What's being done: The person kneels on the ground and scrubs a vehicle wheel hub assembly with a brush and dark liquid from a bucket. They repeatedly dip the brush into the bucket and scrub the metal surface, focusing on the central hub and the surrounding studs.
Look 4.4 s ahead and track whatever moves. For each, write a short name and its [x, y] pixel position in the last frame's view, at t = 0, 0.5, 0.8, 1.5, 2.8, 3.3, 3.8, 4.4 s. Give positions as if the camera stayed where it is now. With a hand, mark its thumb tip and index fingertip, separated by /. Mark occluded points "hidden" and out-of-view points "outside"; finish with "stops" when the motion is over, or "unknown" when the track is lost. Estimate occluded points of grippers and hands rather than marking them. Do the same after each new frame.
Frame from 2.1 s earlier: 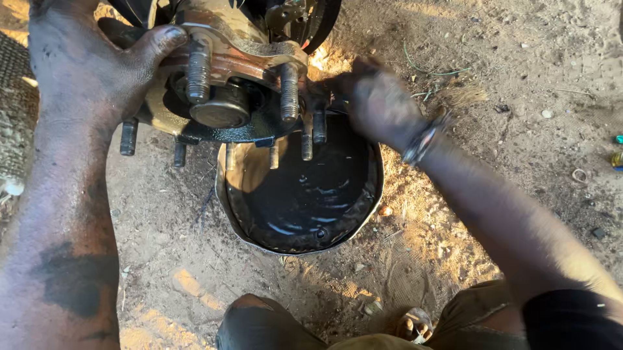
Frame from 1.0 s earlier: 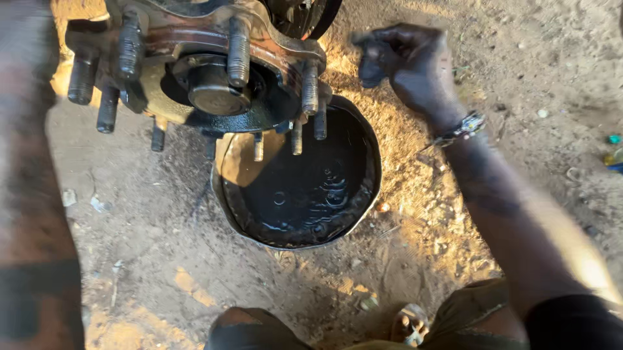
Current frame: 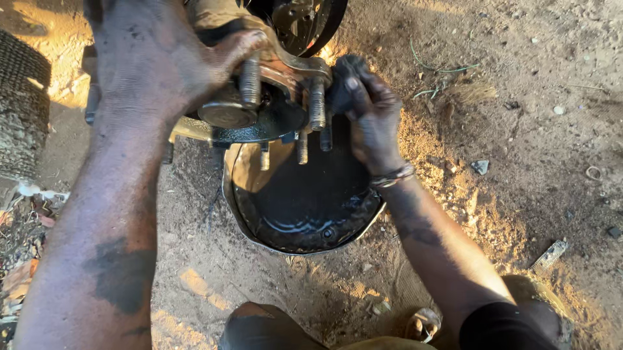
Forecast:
metal wheel hub with studs: [226, 71] [225, 68] [221, 68] [220, 59] [219, 61] [223, 68] [219, 75] [212, 75]
small dark scrubbing brush: [347, 82] [342, 73] [321, 78] [311, 41] [338, 183] [354, 132] [303, 68] [309, 58]
right hand: [345, 84]/[347, 75] [344, 80]/[340, 70] [331, 78]/[318, 65] [320, 51]/[317, 40] [332, 200]/[335, 183] [357, 147]/[356, 133] [306, 65]/[303, 49] [321, 72]/[313, 55]

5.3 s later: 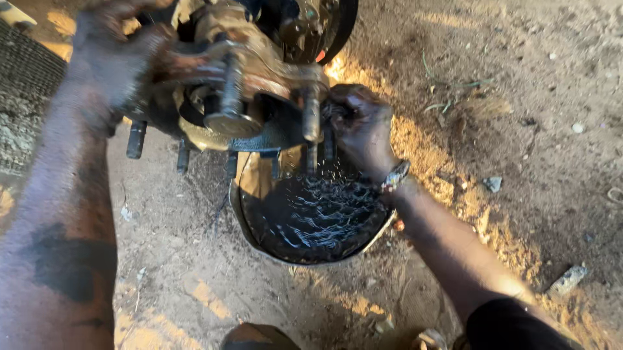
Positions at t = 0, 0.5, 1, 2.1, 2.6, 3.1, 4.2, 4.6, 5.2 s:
metal wheel hub with studs: [232, 86] [216, 89] [228, 87] hidden [248, 84] [218, 80] [217, 83] [228, 87] [234, 84]
small dark scrubbing brush: [337, 109] [348, 189] [355, 176] [356, 166] [323, 202] [355, 105] [325, 99] [314, 98] [321, 94]
left hand: [168, 37]/[168, 11] [180, 33]/[155, 6] [156, 32]/[145, 22] unknown
right hand: [337, 105]/[334, 91] [346, 185]/[347, 183] [348, 183]/[346, 178] [355, 167]/[351, 157] [316, 219]/[319, 200] [363, 113]/[356, 93] [312, 95]/[308, 82] [316, 100]/[314, 90] [319, 97]/[317, 87]

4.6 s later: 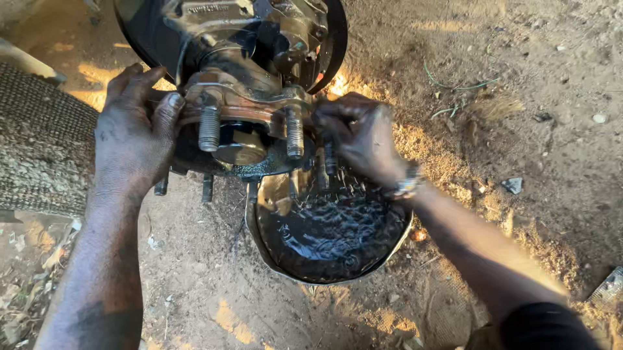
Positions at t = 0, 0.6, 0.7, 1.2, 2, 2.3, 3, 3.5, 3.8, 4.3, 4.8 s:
metal wheel hub with studs: [241, 117] [246, 114] [243, 109] [246, 113] [242, 117] [238, 116] [238, 130] [249, 128] [246, 136] [252, 128] [254, 132]
small dark scrubbing brush: [325, 117] [331, 113] [331, 112] [333, 125] [339, 126] [333, 120] [338, 116] [315, 123] [367, 199] [365, 185] [339, 150]
left hand: [175, 102]/[158, 74] [184, 96]/[162, 63] [180, 91]/[159, 62] [181, 103]/[169, 73] [179, 105]/[161, 77] [166, 103]/[149, 80] [245, 120]/[222, 79] [225, 108]/[217, 74] [231, 122]/[178, 78] [217, 94]/[176, 70] [218, 100]/[176, 75]
right hand: [327, 118]/[324, 109] [329, 116]/[327, 107] [338, 115]/[334, 111] [345, 135]/[336, 131] [338, 123]/[327, 115] [335, 133]/[331, 116] [331, 131]/[322, 116] [351, 114]/[345, 105] [360, 196]/[356, 190] [361, 189]/[357, 181] [339, 153]/[335, 139]

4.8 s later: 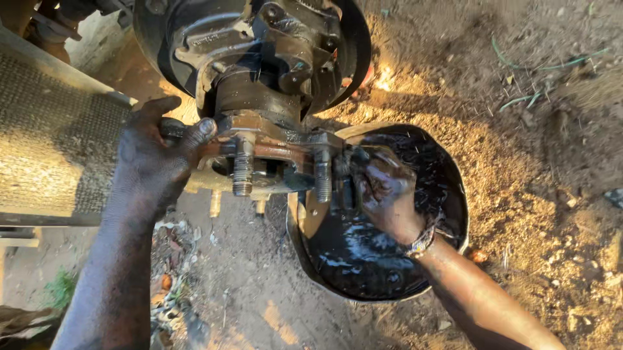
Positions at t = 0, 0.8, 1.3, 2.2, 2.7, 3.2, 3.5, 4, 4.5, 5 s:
metal wheel hub with studs: [258, 151] [256, 148] [248, 145] [207, 176] [202, 180] [204, 169] [207, 176] [203, 169] [227, 167] [235, 146]
small dark scrubbing brush: [358, 163] [394, 223] [343, 130] [270, 159] [239, 122] [228, 167] [223, 137] [281, 143] [340, 166] [338, 146]
left hand: [212, 124]/[174, 99] [198, 123]/[174, 100] [181, 121]/[160, 103] [179, 141]/[156, 126] [177, 140]/[151, 122] [173, 135]/[151, 120] [176, 136]/[149, 121] [177, 133]/[155, 120] [175, 131]/[155, 120] [158, 128]/[150, 113]
right hand: [359, 167]/[353, 152] [395, 235]/[385, 223] [357, 140]/[351, 125] [261, 158]/[253, 147] [240, 145]/[226, 117] [226, 168]/[217, 164] [246, 146]/[242, 128] [284, 157]/[289, 145] [337, 163]/[334, 148] [352, 156]/[342, 145]

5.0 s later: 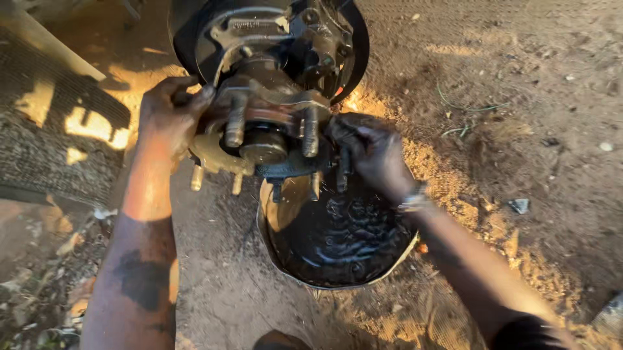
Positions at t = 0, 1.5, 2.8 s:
small dark scrubbing brush: [343, 130] [363, 208] [347, 134]
left hand: [210, 90]/[197, 79] [281, 130]/[267, 96] [223, 115]/[194, 99]
right hand: [352, 138]/[346, 130] [350, 236]/[349, 216] [352, 150]/[353, 144]

